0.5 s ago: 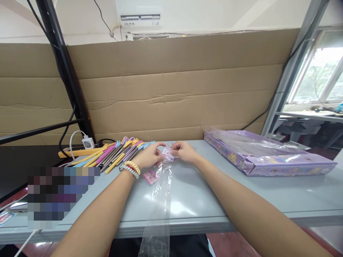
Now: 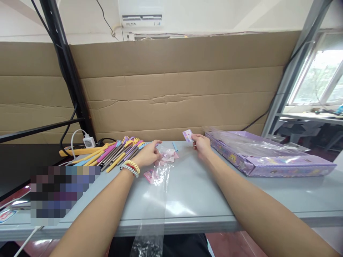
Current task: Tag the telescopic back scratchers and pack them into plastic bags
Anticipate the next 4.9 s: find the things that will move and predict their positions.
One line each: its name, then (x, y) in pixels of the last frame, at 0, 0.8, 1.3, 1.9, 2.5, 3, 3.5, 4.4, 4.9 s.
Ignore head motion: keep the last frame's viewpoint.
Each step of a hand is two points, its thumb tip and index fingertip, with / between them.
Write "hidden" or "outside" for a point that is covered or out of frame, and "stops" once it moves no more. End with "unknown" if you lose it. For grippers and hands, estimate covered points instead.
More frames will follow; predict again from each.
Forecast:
small pink and white tag: (188, 135) (167, 151) (167, 147) (145, 133) (167, 150) (169, 153) stops
left hand: (161, 157)/(163, 144) (161, 150)/(165, 150) (160, 149)/(164, 147) (144, 138)/(148, 135) (162, 150)/(166, 149) (161, 155)/(163, 144) (161, 160)/(163, 152) stops
right hand: (189, 136)/(190, 137) (170, 149)/(171, 148) (170, 151)/(171, 149) (169, 153)/(169, 147) (172, 150)/(168, 148) (180, 148)/(179, 150) (180, 156)/(181, 158) (177, 157)/(178, 157) (176, 156)/(178, 155)

